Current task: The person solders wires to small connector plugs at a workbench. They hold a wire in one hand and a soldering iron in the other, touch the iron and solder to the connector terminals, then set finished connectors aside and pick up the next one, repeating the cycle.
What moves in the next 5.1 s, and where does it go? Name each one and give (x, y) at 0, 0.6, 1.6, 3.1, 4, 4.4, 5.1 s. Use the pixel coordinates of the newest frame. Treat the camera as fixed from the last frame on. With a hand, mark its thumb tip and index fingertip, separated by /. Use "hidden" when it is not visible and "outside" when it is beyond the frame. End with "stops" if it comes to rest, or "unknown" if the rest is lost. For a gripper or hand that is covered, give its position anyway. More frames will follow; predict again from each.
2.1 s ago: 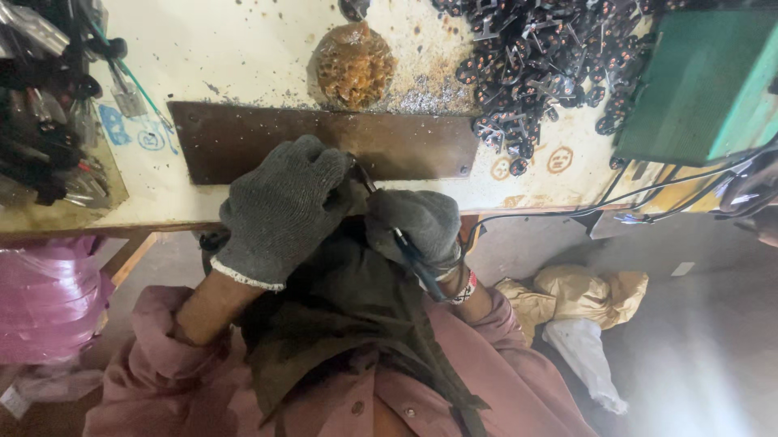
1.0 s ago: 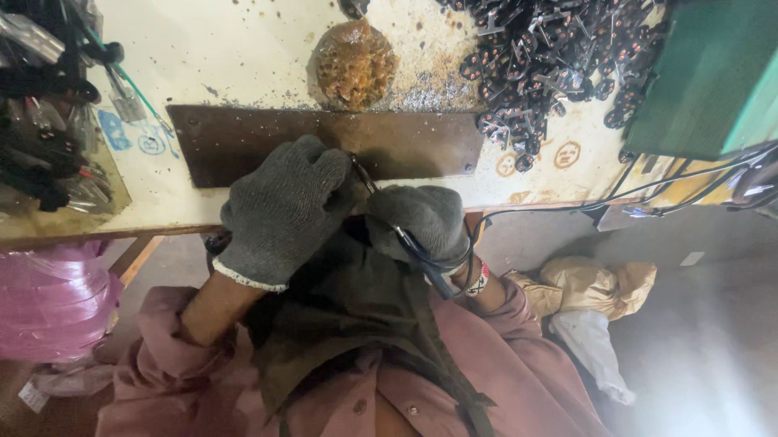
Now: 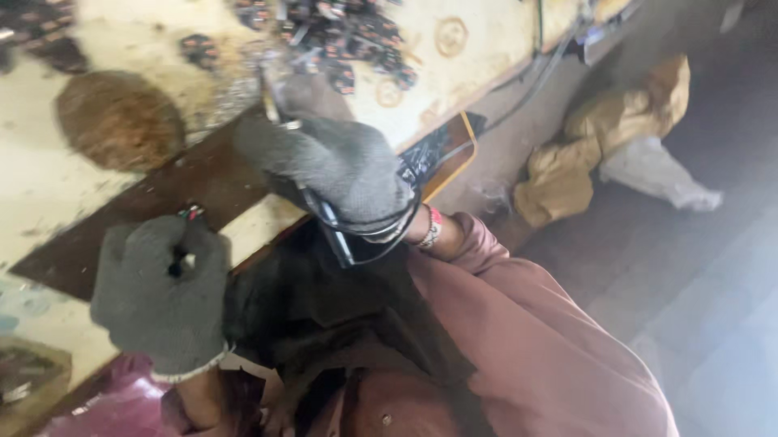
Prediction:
soldering iron: (304, 188) (288, 181) (325, 184) (383, 208) (342, 154) (331, 150) (312, 170)
black cable with round connector: (180, 261) (153, 254) (183, 246) (178, 275) outside hidden hidden
left hand: (193, 238)/(187, 232) (167, 235)/(168, 234) (197, 214)/(189, 210) (199, 208)/(195, 211) (55, 186)/outside outside unknown
right hand: (293, 180)/(277, 153) (267, 162)/(255, 126) (294, 148)/(250, 128) (306, 188)/(306, 179) (295, 144)/(283, 108) (289, 140)/(276, 116) (260, 155)/(238, 130)

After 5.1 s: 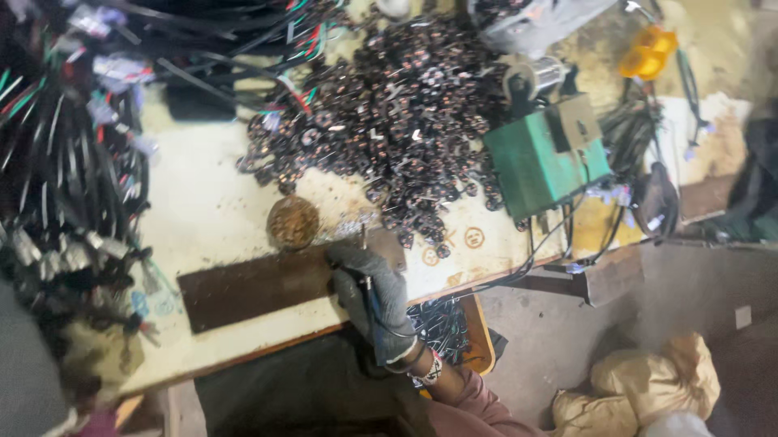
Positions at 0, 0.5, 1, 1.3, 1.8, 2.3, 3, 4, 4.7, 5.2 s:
soldering iron: (370, 295) (369, 295) (378, 319) (355, 342) (420, 302) (374, 322) (374, 288) (365, 315) (385, 315) (364, 305)
black cable with colored wires: hidden hidden (143, 360) (164, 252) (316, 323) (278, 316) (277, 323) (281, 339) (295, 316) (252, 250)
right hand: (342, 276)/(339, 257) (342, 273)/(337, 254) (333, 306)/(336, 275) (285, 356)/(287, 326) (364, 264)/(364, 264) (357, 294)/(348, 301) (324, 287)/(335, 256) (318, 319)/(332, 283) (342, 292)/(352, 281) (333, 281)/(340, 261)

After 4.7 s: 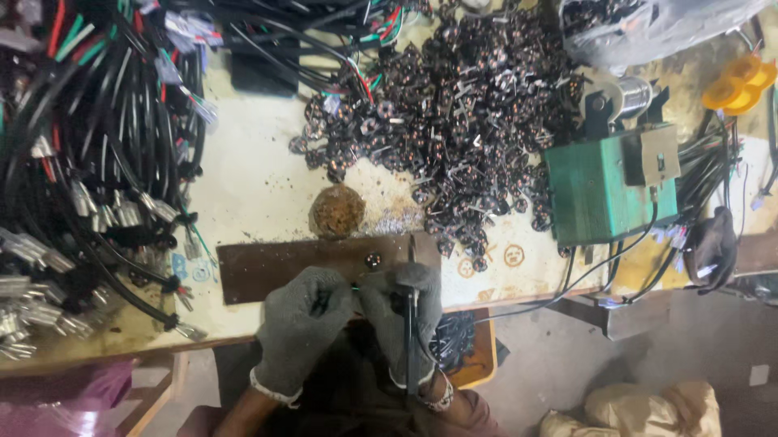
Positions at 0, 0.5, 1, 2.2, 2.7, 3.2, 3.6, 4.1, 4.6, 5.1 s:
soldering iron: (411, 318) (394, 306) (397, 307) (407, 329) (398, 332) (399, 327) (403, 330) (401, 331) (399, 331) (427, 311)
small round black connector: (373, 260) (373, 261) (372, 263) (348, 266) (348, 266) (348, 266) (348, 266) (348, 270) (348, 273) (348, 276)
black cable with colored wires: (322, 303) (291, 231) (275, 294) (284, 314) (284, 323) (277, 328) (277, 325) (280, 328) (280, 328) (271, 328)
left hand: (344, 290)/(336, 284) (321, 223)/(306, 215) (304, 280)/(300, 272) (345, 282)/(331, 282) (348, 279)/(342, 274) (352, 282)/(345, 274) (351, 289)/(341, 279) (352, 292)/(345, 280) (352, 289)/(345, 276) (345, 287)/(334, 293)
right hand: (371, 287)/(383, 277) (366, 276)/(378, 258) (368, 279)/(379, 257) (381, 316)/(385, 300) (370, 319)/(376, 305) (372, 317)/(378, 302) (374, 320)/(378, 304) (370, 320)/(376, 306) (373, 315)/(378, 301) (434, 301)/(431, 293)

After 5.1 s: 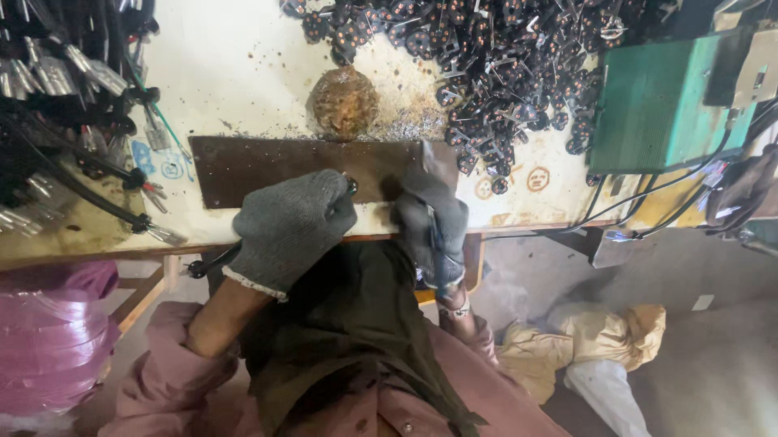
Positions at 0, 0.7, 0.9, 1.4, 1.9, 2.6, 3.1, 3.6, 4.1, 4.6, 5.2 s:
soldering iron: (433, 231) (415, 246) (391, 254) (417, 238) (418, 247) (415, 250) (414, 232) (398, 236) (398, 235) (398, 235) (420, 253)
small round black connector: (350, 186) (354, 181) (358, 173) (336, 183) (342, 201) (349, 205) (284, 80) (342, 200) (345, 195) (349, 189) (348, 186)
black cable with colored wires: (261, 237) (271, 232) (287, 237) (304, 238) (304, 247) (310, 243) (213, 192) (287, 240) (274, 239) (281, 232) (273, 234)
left hand: (347, 198)/(334, 203) (358, 189)/(340, 193) (357, 190)/(344, 186) (337, 224)/(339, 212) (332, 236)/(340, 226) (348, 227)/(352, 229) (318, 110)/(303, 109) (337, 237)/(336, 226) (341, 210)/(340, 205) (337, 201)/(332, 187) (336, 186)/(332, 185)
right hand: (443, 220)/(438, 212) (375, 213)/(392, 199) (361, 239)/(375, 223) (368, 226)/(385, 202) (364, 231)/(385, 214) (366, 227)/(386, 210) (383, 195)/(386, 186) (377, 218)/(373, 202) (365, 207)/(372, 183) (356, 217)/(376, 187) (382, 232)/(395, 200)

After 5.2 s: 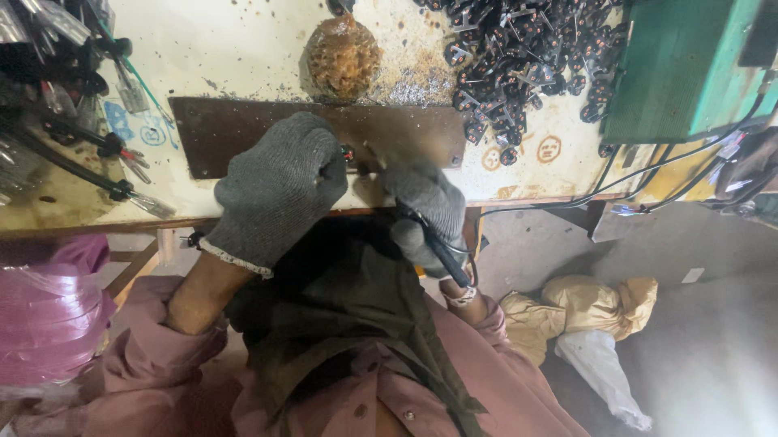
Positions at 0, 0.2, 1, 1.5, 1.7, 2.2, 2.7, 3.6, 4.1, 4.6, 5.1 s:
soldering iron: (423, 226) (410, 221) (397, 234) (390, 237) (389, 238) (398, 235) (400, 234) (443, 174) (404, 218) (437, 216) (406, 200)
small round black connector: (346, 154) (347, 155) (345, 156) (345, 154) (345, 155) (344, 156) (345, 156) (335, 155) (317, 151) (348, 162) hidden
black cable with colored wires: (267, 206) (267, 206) (265, 212) (270, 210) (272, 210) (268, 214) (270, 216) (265, 212) (249, 209) (271, 209) (299, 196)
small round black connector: hidden hidden hidden hidden hidden hidden hidden hidden (403, 149) (376, 100) (373, 103)
left hand: (334, 154)/(330, 153) (336, 157)/(329, 155) (337, 171)/(334, 160) (343, 172)/(332, 158) (341, 172)/(332, 161) (346, 175)/(333, 159) (345, 179)/(335, 159) (334, 168)/(322, 159) (315, 161)/(305, 162) (340, 170)/(335, 164) (326, 201)/(325, 168)
right hand: (383, 205)/(397, 170) (381, 207)/(395, 184) (366, 223)/(372, 204) (365, 219)/(369, 200) (368, 218)/(368, 202) (367, 221)/(373, 203) (375, 218)/(387, 202) (413, 124)/(427, 99) (398, 187)/(391, 165) (432, 193)/(432, 177) (387, 171)/(391, 155)

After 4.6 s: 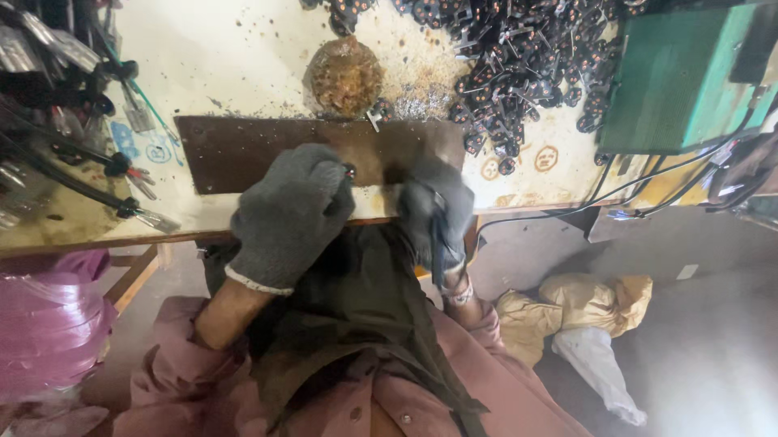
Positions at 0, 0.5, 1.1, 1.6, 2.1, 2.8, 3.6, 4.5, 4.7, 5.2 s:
soldering iron: (436, 225) (406, 209) (414, 212) (420, 215) (418, 245) (414, 261) (429, 221) (428, 231) (419, 232) (426, 218)
black cable with colored wires: (274, 221) (301, 207) hidden hidden hidden hidden hidden hidden hidden hidden
small round black connector: (377, 113) (373, 116) (372, 140) (372, 158) stops
black cable with colored wires: hidden hidden hidden hidden (11, 97) (322, 160) (319, 231) (326, 231) (322, 238) (309, 231)
left hand: (341, 182)/(336, 176) (328, 211)/(327, 179) (476, 118)/(478, 84) outside (83, 118)/(100, 81) (346, 210)/(350, 183) (351, 231)/(346, 220) (336, 232)/(342, 204) (337, 226)/(334, 207) (340, 231)/(343, 219)
right hand: (432, 202)/(432, 186) (387, 180)/(391, 164) (385, 151)/(400, 128) (375, 188)/(402, 151) (417, 256)/(440, 188) (398, 258)/(419, 218) (381, 193)/(379, 179) (367, 206)/(394, 192) (361, 208)/(377, 190) (366, 215)/(379, 189)

